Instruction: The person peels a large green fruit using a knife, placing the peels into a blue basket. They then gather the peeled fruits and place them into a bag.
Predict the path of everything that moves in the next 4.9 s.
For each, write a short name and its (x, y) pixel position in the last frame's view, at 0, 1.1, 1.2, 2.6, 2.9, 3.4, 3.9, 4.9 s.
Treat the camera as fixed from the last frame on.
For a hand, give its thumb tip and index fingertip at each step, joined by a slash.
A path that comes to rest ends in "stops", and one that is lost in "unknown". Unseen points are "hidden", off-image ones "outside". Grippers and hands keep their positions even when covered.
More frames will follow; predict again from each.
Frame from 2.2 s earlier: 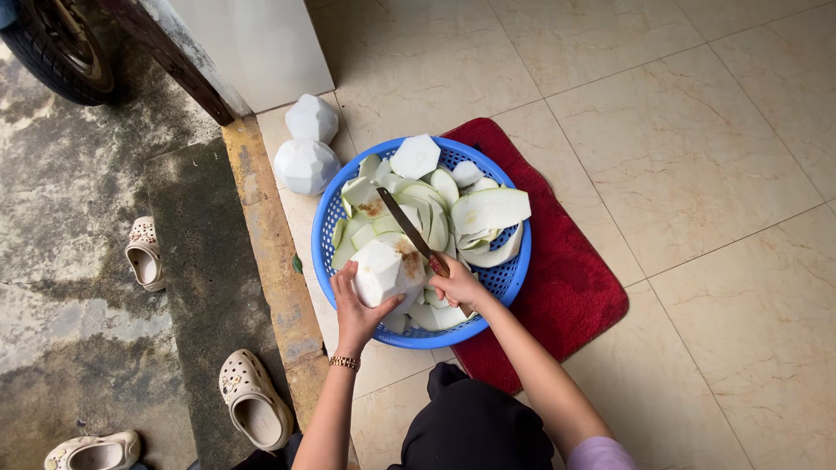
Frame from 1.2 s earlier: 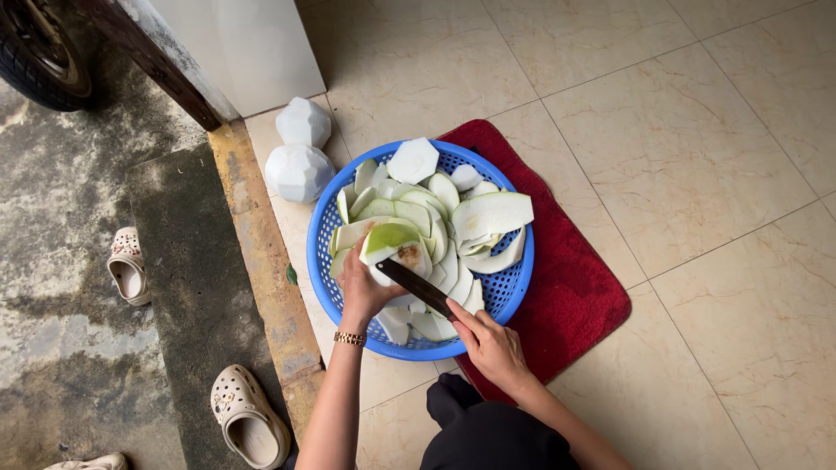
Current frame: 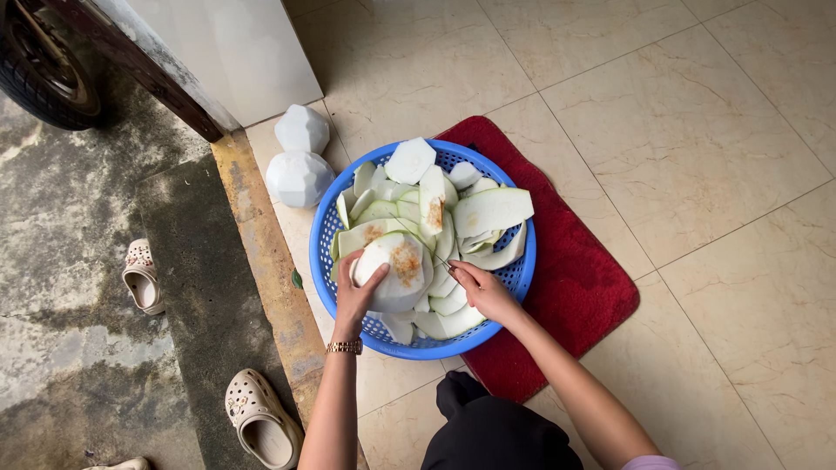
knife with wooden handle: (445, 265) (458, 262) (454, 253) (459, 268) (459, 300) (419, 244) (430, 257) (434, 260)
left hand: (383, 273)/(361, 256) (418, 277)/(372, 242) (415, 275)/(368, 241) (425, 292)/(380, 233) (419, 296)/(382, 240) (416, 290)/(379, 239) (419, 292)/(361, 248) (412, 265)/(374, 245)
right hand: (457, 269)/(448, 262) (476, 280)/(475, 263) (456, 254)/(452, 243) (470, 303)/(475, 271) (476, 332)/(484, 301) (438, 264)/(440, 242) (436, 276)/(428, 256) (452, 284)/(456, 268)

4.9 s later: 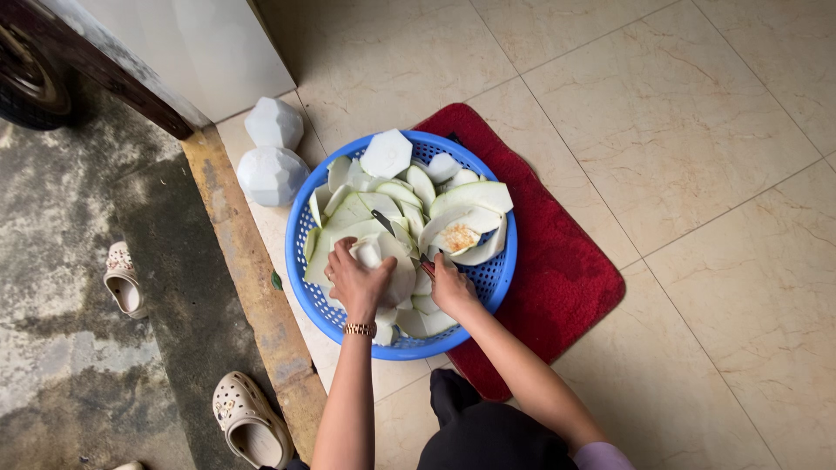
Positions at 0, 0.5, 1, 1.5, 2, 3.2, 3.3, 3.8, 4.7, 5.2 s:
large white peeled pomelo: (381, 268) (361, 271) (362, 265) (365, 264) (367, 261) (383, 252) (385, 260) (380, 252) (393, 241) (387, 240)
knife with wooden handle: (418, 256) (416, 239) (399, 220) (403, 301) (388, 227) (428, 220) (422, 223) (424, 219) (429, 284) (425, 270)
left hand: (391, 264)/(353, 244) (358, 288)/(317, 269) (356, 292)/(330, 257) (362, 277)/(333, 245) (366, 274)/(337, 242) (342, 241)/(351, 235) (348, 246)/(367, 243) (368, 260)/(346, 229) (407, 278)/(354, 220) (403, 278)/(355, 225)
right hand: (436, 281)/(440, 264) (421, 266)/(420, 267) (395, 250)/(399, 241) (417, 333)/(409, 301) (407, 250)/(402, 231) (416, 248)/(423, 254) (411, 250)/(416, 246) (422, 256)/(423, 236) (448, 315)/(444, 287) (445, 301)/(440, 275)

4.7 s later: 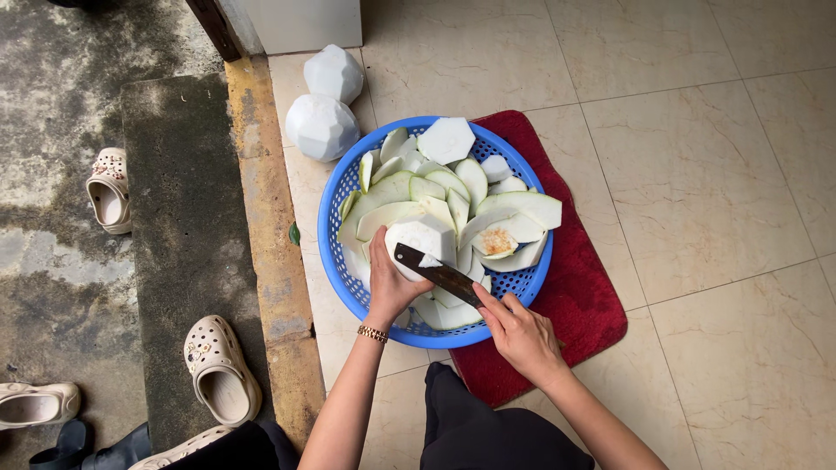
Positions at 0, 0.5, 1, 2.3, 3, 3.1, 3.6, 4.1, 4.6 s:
large white peeled pomelo: (421, 245) (416, 244) (413, 250) (404, 256) (412, 257) (415, 258) (397, 253) (395, 252) (389, 243)
knife with wooden handle: (462, 286) (458, 273) (448, 218) (457, 250) (429, 233) (441, 230) (447, 261) (411, 231) (420, 209)
left hand: (436, 281)/(382, 225) (433, 282)/(384, 231) (430, 286)/(379, 236) (395, 295)/(370, 220) (433, 278)/(380, 238) (430, 283)/(380, 239) (419, 267)/(346, 236) (424, 264)/(362, 234) (416, 264)/(350, 244)
right hand: (483, 316)/(477, 288) (480, 302)/(473, 277) (459, 236)/(461, 215) (475, 273)/(465, 258) (442, 245)/(438, 224) (449, 237)/(442, 222) (466, 280)/(458, 257) (427, 237)/(418, 223) (418, 227)/(424, 241)

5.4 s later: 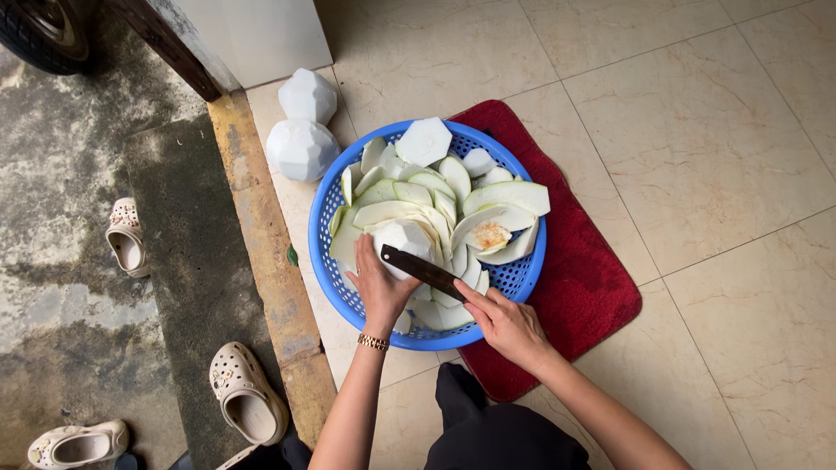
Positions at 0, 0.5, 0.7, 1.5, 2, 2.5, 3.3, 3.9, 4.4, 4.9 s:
large white peeled pomelo: (404, 252) (405, 259) (396, 260) (397, 259) (389, 256) (383, 260) (372, 260) (370, 270) (389, 280) (399, 261)
knife with wooden handle: (448, 283) (432, 235) (448, 272) (441, 254) (423, 293) (407, 251) (405, 234) (417, 261) (426, 256) (443, 245)
left hand: (427, 274)/(367, 236) (424, 278)/(368, 237) (410, 279)/(368, 236) (412, 278)/(363, 234) (399, 282)/(355, 232) (402, 282)/(355, 233) (385, 287)/(340, 236) (382, 304)/(340, 247) (397, 327)/(377, 264) (421, 291)/(357, 242)
right hand: (466, 308)/(457, 281) (445, 245)/(434, 234) (468, 296)/(460, 272) (454, 256)/(438, 248) (439, 317)/(436, 288) (420, 271)/(417, 243) (422, 243)/(418, 229) (430, 274)/(424, 258) (435, 259)/(425, 271) (423, 268)/(436, 280)

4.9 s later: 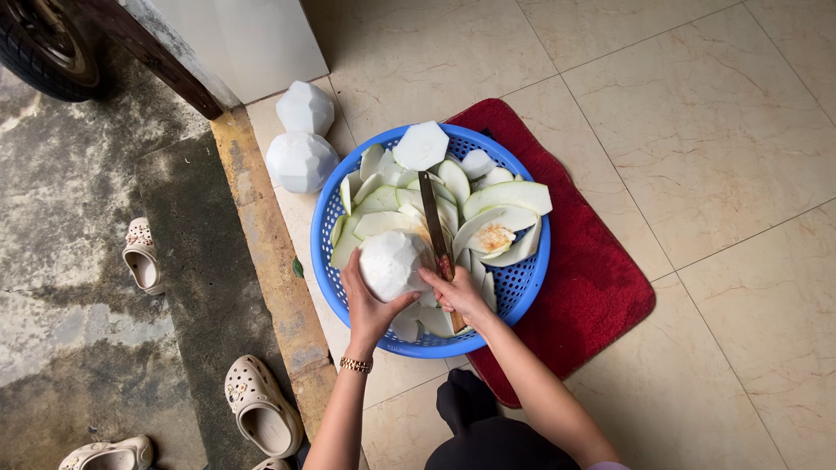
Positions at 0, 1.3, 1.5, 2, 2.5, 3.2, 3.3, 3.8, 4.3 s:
large white peeled pomelo: (396, 265) (395, 260) (377, 250) (377, 243) (380, 253) (382, 237) (386, 240) (382, 247) (377, 251)
knife with wooden handle: (440, 248) (446, 251) (436, 257) (408, 257) (453, 246) (407, 257) (404, 246) (426, 223) (419, 263)
left hand: (418, 296)/(354, 247) (401, 301)/(370, 235) (401, 278)/(325, 227) (400, 271)/(347, 230) (393, 288)/(353, 227) (400, 269)/(349, 218) (400, 270)/(361, 225) (399, 293)/(348, 233) (400, 275)/(345, 243)
right hand: (421, 272)/(434, 284) (455, 263)/(445, 250) (449, 279)/(444, 254) (415, 280)/(414, 248) (460, 246)/(454, 250) (411, 275)/(412, 245) (407, 262)/(406, 236) (434, 238)/(428, 224) (430, 279)/(423, 254)

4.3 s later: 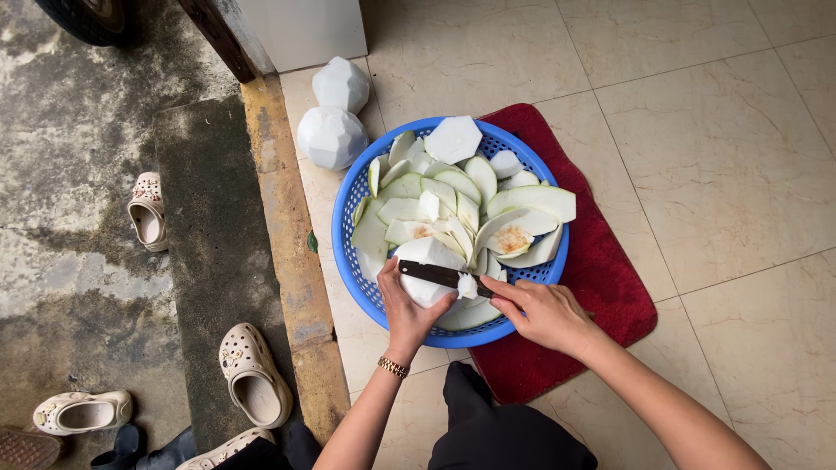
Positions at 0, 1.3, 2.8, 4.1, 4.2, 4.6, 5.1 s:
large white peeled pomelo: (430, 272) (425, 284) (386, 285) (267, 316) (273, 315) (304, 312) (308, 359)
knife with wooden handle: (481, 286) (445, 249) (466, 284) (432, 313) stops
left hand: (452, 295)/(398, 262) (449, 319)/(402, 285) (342, 291)/(372, 279) (239, 325)/(273, 286) (247, 321)/(279, 283) (244, 340)/(289, 299) (219, 409)/(241, 341)
right hand: (494, 301)/(483, 277) (455, 245)/(442, 251) (469, 294)/(461, 270) (401, 381)/(391, 352) (401, 391)/(391, 360) (368, 327)/(357, 294) (367, 318)/(330, 305)

